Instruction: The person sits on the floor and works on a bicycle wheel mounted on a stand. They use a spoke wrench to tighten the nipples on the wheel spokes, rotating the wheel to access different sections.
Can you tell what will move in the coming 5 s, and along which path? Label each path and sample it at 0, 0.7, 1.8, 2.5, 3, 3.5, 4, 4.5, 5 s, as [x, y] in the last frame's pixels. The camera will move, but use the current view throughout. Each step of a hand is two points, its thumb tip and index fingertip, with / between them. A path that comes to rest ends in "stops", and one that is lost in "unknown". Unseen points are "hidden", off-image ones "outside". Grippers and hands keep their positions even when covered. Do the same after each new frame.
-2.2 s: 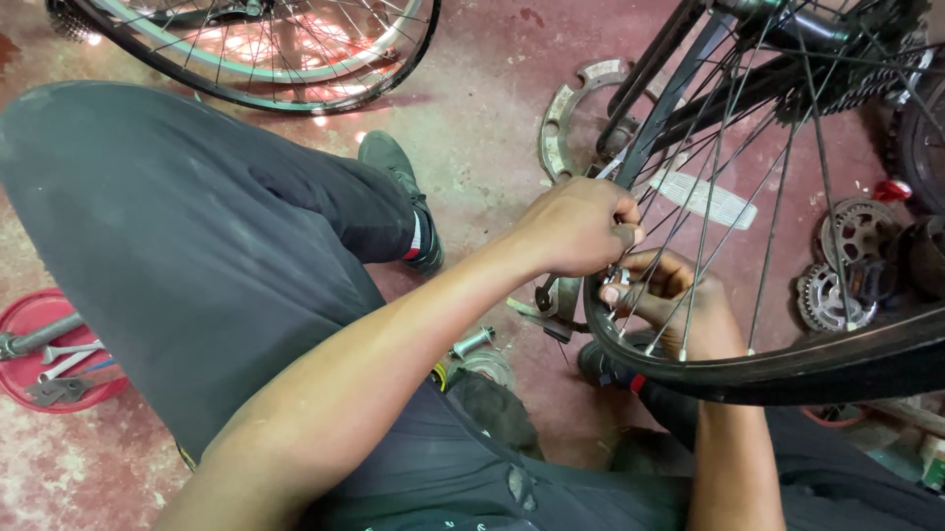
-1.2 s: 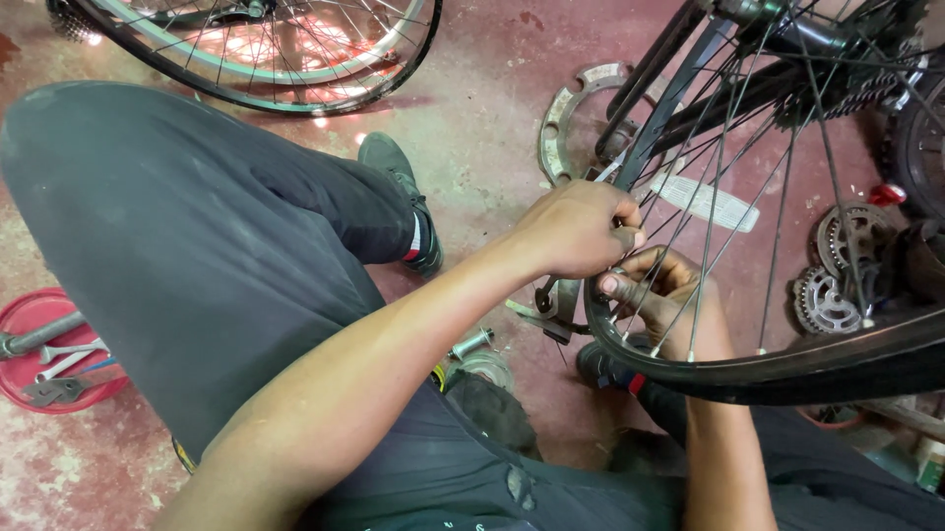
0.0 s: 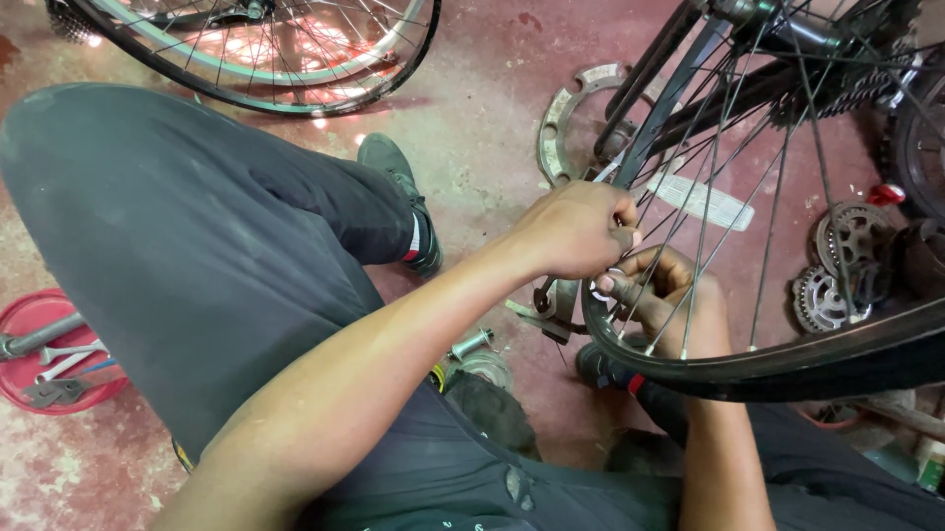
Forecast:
small silver spoke wrench: [602, 289] [670, 267] [667, 265] [663, 266] [660, 265] [658, 264] stops
left hand: [625, 238]/[625, 245] [694, 215]/[670, 260] [637, 171]/[630, 196] [639, 175]/[626, 201] [670, 214]/[650, 195] [662, 223]/[639, 203] [627, 212]/[637, 216] [633, 222]/[636, 222] [645, 224]/[645, 225]
right hand: [601, 287]/[623, 278] [669, 257]/[688, 246] [661, 249]/[679, 242] [662, 253]/[679, 246] [656, 258]/[674, 248] stops

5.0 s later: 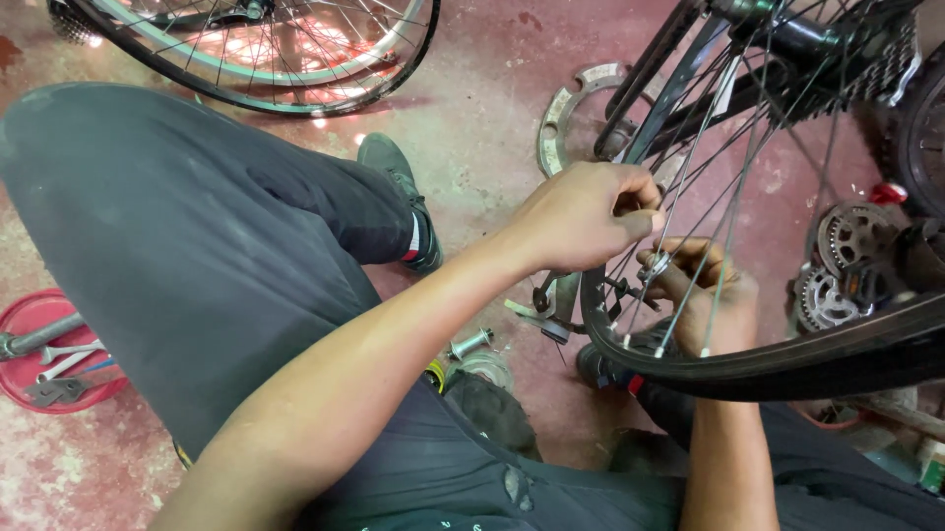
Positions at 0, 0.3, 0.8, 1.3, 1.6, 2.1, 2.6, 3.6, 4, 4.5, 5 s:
small silver spoke wrench: [654, 265] [655, 267] [630, 279] [619, 280] [610, 279] [608, 276] [601, 290] [630, 267] [675, 260] [669, 264] [660, 264]
left hand: [647, 222]/[647, 223] [639, 225]/[639, 227] [630, 209]/[623, 198] [633, 224]/[627, 228] [630, 224]/[623, 230] [633, 227]/[628, 234] [638, 232]/[630, 240] [637, 232]/[630, 234] [650, 221]/[634, 238] [701, 172]/[671, 208] [725, 192]/[760, 151]
right hand: [652, 258]/[670, 249] [647, 256]/[668, 246] [626, 266]/[645, 252] [610, 272]/[628, 255] [609, 276]/[624, 260] [602, 280]/[610, 265] [597, 270]/[616, 276] [617, 268]/[634, 271] [673, 249]/[682, 238] [674, 270]/[682, 243] [660, 263]/[671, 247]

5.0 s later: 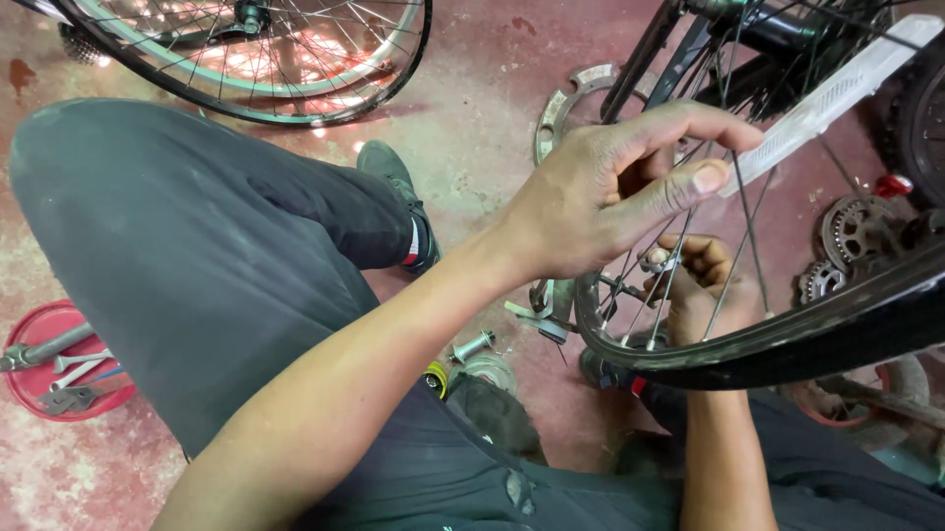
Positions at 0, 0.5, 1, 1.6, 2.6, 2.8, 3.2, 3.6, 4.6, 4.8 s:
left hand: [713, 187]/[747, 144] [686, 179]/[672, 206] [643, 196]/[629, 225] [667, 172]/[664, 206] [645, 210]/[640, 206] [633, 215]/[635, 204] [641, 211]/[639, 208] [692, 179]/[673, 206] [650, 177]/[641, 193] [644, 191]/[641, 190]

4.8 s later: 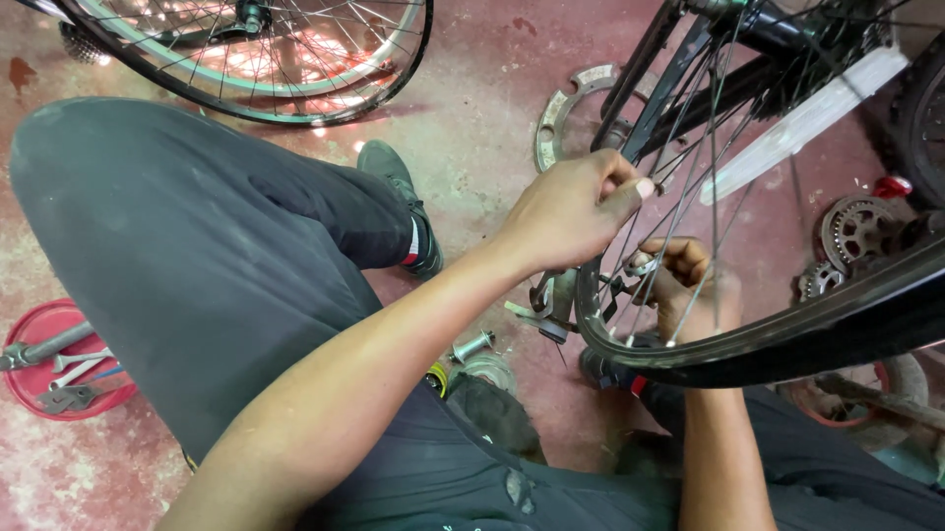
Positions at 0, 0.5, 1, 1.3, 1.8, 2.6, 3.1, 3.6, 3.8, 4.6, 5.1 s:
small silver spoke wrench: [642, 265] [642, 265] [641, 264] [639, 266] [637, 270] [626, 275] [608, 284] [610, 279] [606, 279] [597, 282] [596, 286]
left hand: [639, 192]/[636, 191] [628, 205]/[637, 204] [641, 202]/[644, 209] [643, 203]/[646, 206] [637, 199]/[642, 214] [632, 203]/[639, 219] [647, 189]/[649, 218] [638, 187]/[640, 208] [628, 202]/[635, 194] [626, 221]/[633, 221] [623, 220]/[628, 218]
right hand: [639, 255]/[648, 247] [644, 253]/[655, 248] [639, 254]/[651, 246] [637, 255]/[647, 247] [631, 263]/[643, 250] [617, 269]/[632, 256] [610, 271]/[622, 260] [603, 270]/[619, 258] [606, 271]/[620, 264] [598, 277]/[611, 275] [596, 271]/[613, 281]

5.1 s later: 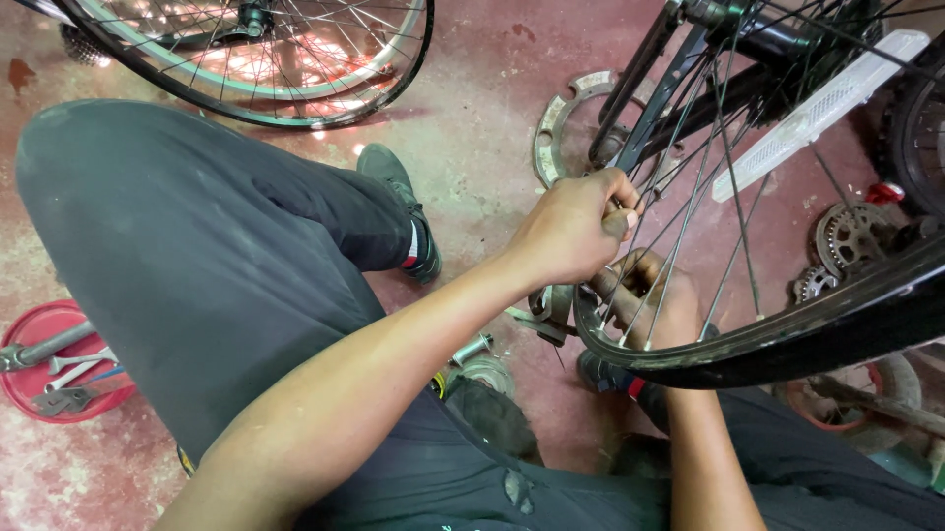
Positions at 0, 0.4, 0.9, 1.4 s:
small silver spoke wrench: [595, 289] [603, 280] [629, 277] [639, 273]
left hand: [622, 224]/[627, 222] [624, 224]/[629, 220] [622, 226]/[627, 223] [644, 179]/[639, 207]
right hand: [595, 275]/[612, 284] [599, 277]/[610, 293] [624, 263]/[636, 259] [635, 259]/[647, 254]

